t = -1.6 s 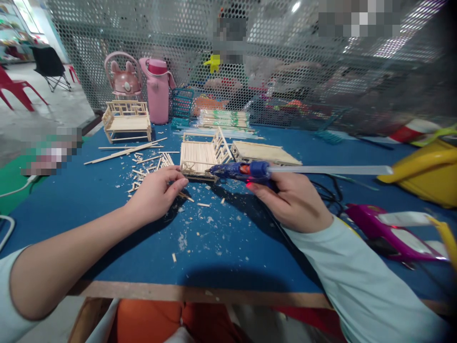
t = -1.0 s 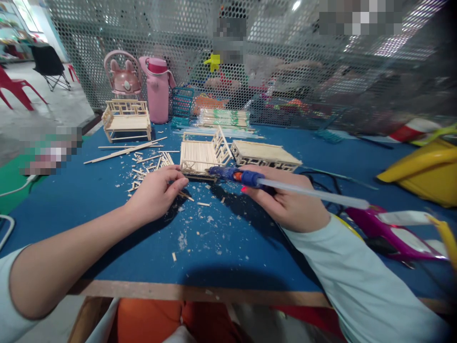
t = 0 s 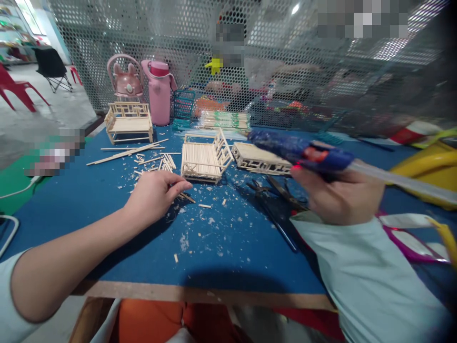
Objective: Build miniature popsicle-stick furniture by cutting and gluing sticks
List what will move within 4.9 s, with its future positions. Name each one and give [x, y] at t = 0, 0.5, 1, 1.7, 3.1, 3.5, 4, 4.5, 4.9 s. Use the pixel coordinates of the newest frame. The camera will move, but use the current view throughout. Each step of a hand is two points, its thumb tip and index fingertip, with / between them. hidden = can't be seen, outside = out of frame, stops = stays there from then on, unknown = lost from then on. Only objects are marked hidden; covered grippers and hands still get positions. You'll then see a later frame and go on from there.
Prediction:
blue hot glue gun: [303, 152] [264, 153] [268, 153] [261, 149] [269, 151] stops
short wooden stick piece: hidden [198, 189] [208, 193] [201, 187] [210, 171] stops
left hand: [205, 186]/[204, 191] [214, 192]/[215, 194] [224, 195]/[227, 201] [217, 192]/[220, 193] [212, 186]/[208, 159] stops
right hand: [297, 167]/[300, 149] [272, 156]/[274, 144] [226, 194]/[220, 195] [288, 150]/[290, 157] [230, 174]/[224, 174] stops

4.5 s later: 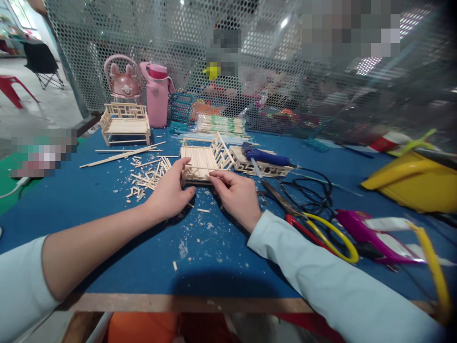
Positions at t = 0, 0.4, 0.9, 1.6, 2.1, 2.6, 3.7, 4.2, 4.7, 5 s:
partly built miniature stick bench: [203, 160] [203, 161] [203, 160] [203, 160] [203, 160] [203, 160] [204, 160] [204, 160] [210, 158] [212, 158]
left hand: [209, 190]/[208, 163] [209, 190]/[208, 163] [209, 190]/[207, 163] [209, 190]/[207, 164] [202, 186]/[202, 165] [208, 190]/[209, 165] [207, 189]/[207, 162] [189, 157]/[194, 166] [214, 181]/[231, 159] [210, 184]/[223, 156]
right hand: [228, 179]/[222, 178] [228, 178]/[223, 179] [228, 178]/[223, 176] [232, 179]/[225, 175] [243, 188]/[231, 182] [233, 192]/[222, 175] [234, 191]/[224, 176] [236, 191]/[226, 178] [236, 191]/[230, 192] [232, 182]/[224, 176]

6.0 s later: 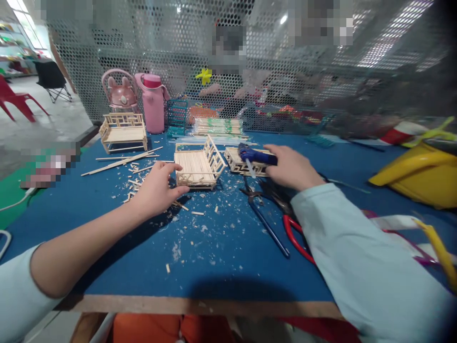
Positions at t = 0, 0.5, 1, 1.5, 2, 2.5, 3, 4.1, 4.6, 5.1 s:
blue hot glue gun: [260, 157] [266, 156] [310, 137] [270, 156] [268, 158] [274, 162] stops
partly built miniature stick bench: [198, 165] [198, 162] [191, 162] [201, 156] [201, 166] stops
flat stick furniture frame with lattice side: [250, 165] [260, 169] stops
scissors with red and yellow handles: [288, 213] [288, 213] [288, 213] [288, 213] [288, 213] [288, 213] [288, 213] [288, 213] [288, 213] [301, 224]
short wooden stick piece: hidden hidden hidden hidden hidden hidden [162, 174] [208, 201] [210, 220] [203, 206]
left hand: [202, 188]/[198, 171] [199, 180]/[200, 180] [200, 180]/[197, 180] [201, 182]/[203, 181] [203, 185]/[203, 187] [178, 171]/[178, 163] [176, 178]/[179, 177] [222, 204]/[223, 205] [224, 222]/[223, 231] [222, 208]/[220, 221]
right hand: [287, 167]/[277, 149] [273, 166]/[276, 163] [302, 152]/[294, 159] [285, 162]/[285, 151] [289, 162]/[293, 140] [278, 169]/[274, 154] [233, 209]/[233, 213] [224, 202]/[222, 205] [233, 221]/[230, 218] [320, 232]/[314, 212]

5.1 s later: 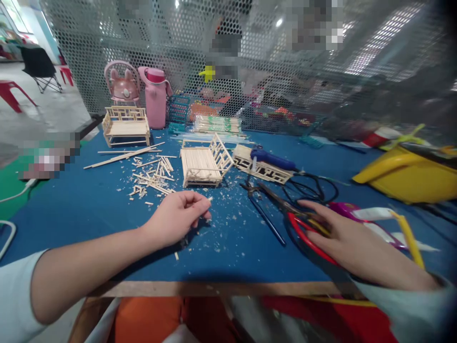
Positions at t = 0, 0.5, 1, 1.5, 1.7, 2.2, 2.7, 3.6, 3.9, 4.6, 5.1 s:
scissors with red and yellow handles: [298, 217] [242, 204] [233, 207] [236, 215] [241, 208] [303, 226] [306, 215] stops
short wooden stick piece: [210, 199] [220, 174] [217, 183] [216, 190] [218, 190] [220, 209] [221, 194] [217, 175] stops
left hand: [229, 201]/[226, 214] [240, 176]/[235, 186] [231, 188]/[235, 201] [231, 195]/[231, 210] [234, 194]/[231, 212] [235, 214]/[234, 221] [235, 196]/[229, 209] [218, 159]/[228, 151] [219, 162]/[230, 154] stops
right hand: [315, 224]/[309, 206] [244, 217]/[235, 192] [254, 235]/[224, 192] [248, 223]/[238, 221] [244, 214]/[237, 209] [328, 235]/[321, 223] [240, 197]/[238, 200] [234, 179]/[230, 180] stops

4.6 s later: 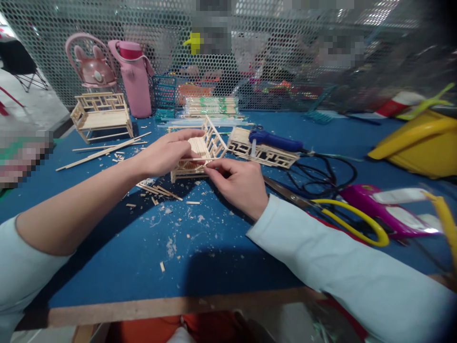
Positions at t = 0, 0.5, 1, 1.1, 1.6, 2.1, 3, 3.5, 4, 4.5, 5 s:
blue hot glue gun: [275, 142] [275, 142] [275, 142] [275, 142] [275, 142] [275, 142] [275, 142] [266, 142] [278, 139] [268, 162] [254, 163]
short wooden stick piece: [204, 167] [204, 166] [204, 167] [204, 167] [203, 167] [203, 167] [191, 202] hidden hidden hidden hidden
left hand: [205, 153]/[222, 143] [207, 154]/[222, 141] [208, 152]/[220, 136] [197, 143]/[208, 126] [160, 169]/[165, 150] [184, 178]/[188, 167] [212, 205]/[208, 209] [205, 200]/[197, 213] [199, 192]/[193, 204] stops
right hand: [224, 171]/[219, 170] [223, 170]/[220, 171] [224, 170]/[219, 171] [223, 170]/[219, 172] [223, 171]/[219, 171] [223, 170]/[219, 172] [210, 208]/[208, 207] [286, 157]/[283, 138] [281, 148]/[286, 145] [284, 178]/[278, 173] [273, 176]/[262, 170]

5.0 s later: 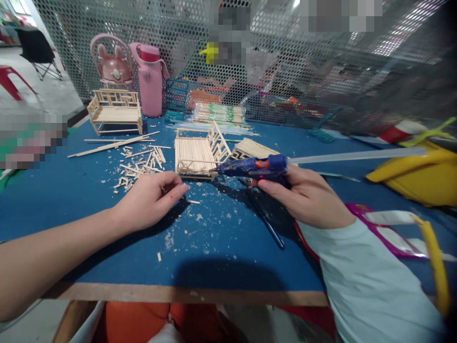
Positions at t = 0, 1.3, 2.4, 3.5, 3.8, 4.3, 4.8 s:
blue hot glue gun: [257, 169] [254, 168] [255, 165] [259, 166] [255, 168] [260, 167] [268, 161]
left hand: [203, 190]/[195, 200] [203, 191]/[195, 201] [203, 192]/[195, 201] [203, 191]/[195, 201] [203, 191]/[195, 201] [203, 192]/[195, 202] [205, 193]/[205, 201]
right hand: [273, 182]/[264, 177] [272, 181]/[262, 174] [271, 181]/[262, 167] [275, 181]/[263, 171] [273, 182]/[261, 175] [276, 182]/[266, 177] unknown

